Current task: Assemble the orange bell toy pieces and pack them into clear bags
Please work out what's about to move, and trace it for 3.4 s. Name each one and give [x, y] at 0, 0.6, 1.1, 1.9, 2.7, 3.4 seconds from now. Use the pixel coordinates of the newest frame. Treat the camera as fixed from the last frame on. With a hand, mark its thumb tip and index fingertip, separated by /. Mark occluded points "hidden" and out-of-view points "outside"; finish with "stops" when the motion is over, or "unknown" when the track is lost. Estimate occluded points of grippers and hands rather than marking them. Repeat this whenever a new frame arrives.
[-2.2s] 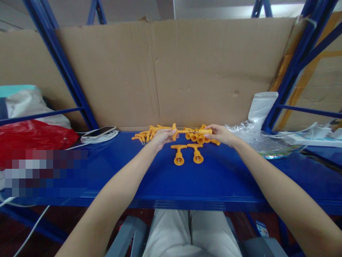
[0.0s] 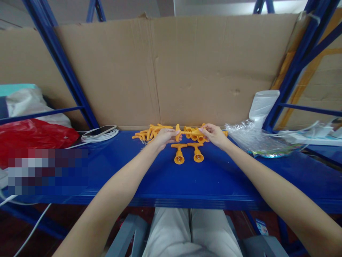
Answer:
right hand: [197, 128]/[201, 132] [202, 121]/[203, 134] [197, 129]/[199, 133] [198, 136]/[197, 129] [199, 133]/[199, 129] [198, 136]/[197, 132]

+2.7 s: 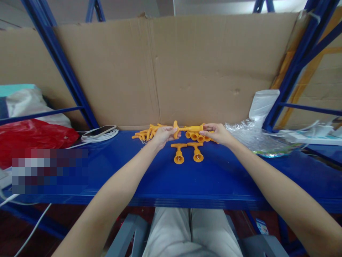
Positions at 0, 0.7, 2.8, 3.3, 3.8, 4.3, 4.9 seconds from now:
orange T-handle with screw shaft: [178, 129] [178, 130] [174, 129] [175, 128] [174, 129] [174, 129] [171, 128]
orange bell-shaped sleeve: [195, 128] [195, 131] [193, 133] [193, 132] [192, 132] [192, 132] [188, 131]
left hand: [178, 129]/[179, 129] [183, 131]/[179, 131] [186, 131]/[176, 131] [189, 131]/[177, 130] [186, 130]/[175, 130] [186, 131]/[176, 130] [181, 130]/[173, 130]
right hand: [198, 133]/[199, 129] [198, 136]/[197, 131] [195, 131]/[196, 137] [196, 127]/[199, 139] [194, 133]/[195, 133] [195, 130]/[198, 137] [201, 129]/[198, 129]

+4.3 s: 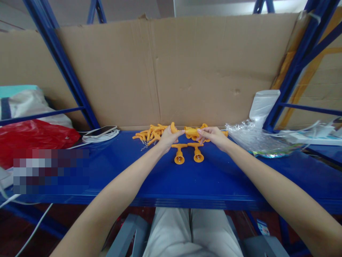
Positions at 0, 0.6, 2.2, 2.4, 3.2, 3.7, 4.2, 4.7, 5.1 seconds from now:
orange T-handle with screw shaft: [175, 129] [171, 129] hidden hidden [174, 129] [172, 129] [163, 136] [166, 146] [167, 147]
orange bell-shaped sleeve: [192, 133] [188, 132] [191, 132] [191, 131] [191, 132] [188, 134] [164, 149] [166, 156] [165, 156]
right hand: [195, 130]/[198, 137] [201, 129]/[199, 130] [195, 138]/[194, 133] [195, 138]/[193, 131] [196, 136]/[194, 133] [195, 139]/[193, 131] [197, 139]/[195, 134] [200, 137]/[197, 134] [201, 137]/[197, 134]

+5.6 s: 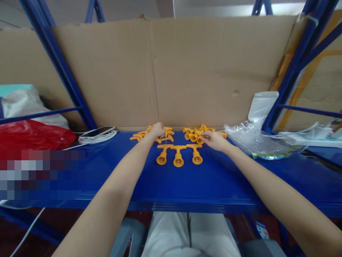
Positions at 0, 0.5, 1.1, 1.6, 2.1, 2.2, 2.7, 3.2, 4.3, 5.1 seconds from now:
orange T-handle with screw shaft: hidden hidden hidden [168, 120] [173, 130] [174, 131] [177, 135] stops
orange bell-shaped sleeve: hidden hidden [214, 141] [215, 140] [216, 139] [218, 136] [216, 131] [204, 133] [198, 133] [197, 132]
left hand: [162, 130]/[163, 128] [169, 131]/[168, 129] [169, 129]/[168, 127] [166, 116]/[166, 117] [171, 125]/[172, 128] [173, 129]/[175, 131] [177, 133]/[180, 135] [176, 133]/[177, 134] [178, 132]/[179, 133] [178, 132]/[179, 132]
right hand: [203, 139]/[199, 137] [207, 135]/[203, 133] [220, 130]/[217, 130] [212, 142]/[215, 139] [214, 143]/[216, 140] [214, 141]/[217, 140] [212, 133]/[214, 130] [206, 135]/[206, 131] [199, 133]/[199, 132] [200, 127]/[200, 134]

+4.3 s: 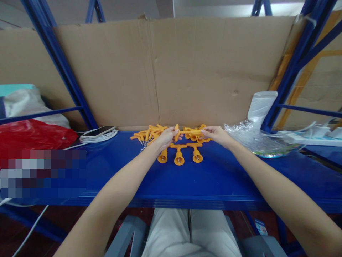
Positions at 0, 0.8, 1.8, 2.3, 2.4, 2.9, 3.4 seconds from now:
right hand: [199, 131]/[199, 131] [200, 126]/[200, 133] [201, 123]/[199, 131] [198, 126]/[202, 133] [199, 125]/[202, 134] [199, 127]/[200, 130] [198, 131]/[199, 131]

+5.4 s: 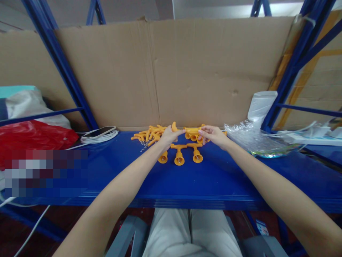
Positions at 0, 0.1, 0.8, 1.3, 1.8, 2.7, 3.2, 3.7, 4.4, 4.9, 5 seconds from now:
orange T-handle with screw shaft: [175, 128] [176, 129] [176, 130] [175, 129] [175, 129] [175, 129] [175, 129] [176, 128] [168, 126] [153, 138] [154, 139]
orange bell-shaped sleeve: [193, 132] [193, 132] [194, 133] [193, 132] [193, 131] [192, 131] [192, 131] [193, 130] [183, 129] [154, 152] [152, 155]
left hand: [187, 131]/[178, 129] [187, 131]/[177, 129] [188, 131]/[178, 130] [188, 131]/[176, 131] [187, 131]/[176, 130] [187, 132]/[176, 130] [186, 130]/[176, 130] [184, 127]/[177, 130] [169, 122]/[167, 125] [160, 132]/[154, 133] [163, 134]/[157, 136]
right hand: [196, 131]/[198, 132] [195, 129]/[199, 136] [197, 124]/[200, 135] [196, 129]/[199, 134] [195, 128]/[196, 133] [196, 132]/[194, 130] [196, 136]/[195, 128] stops

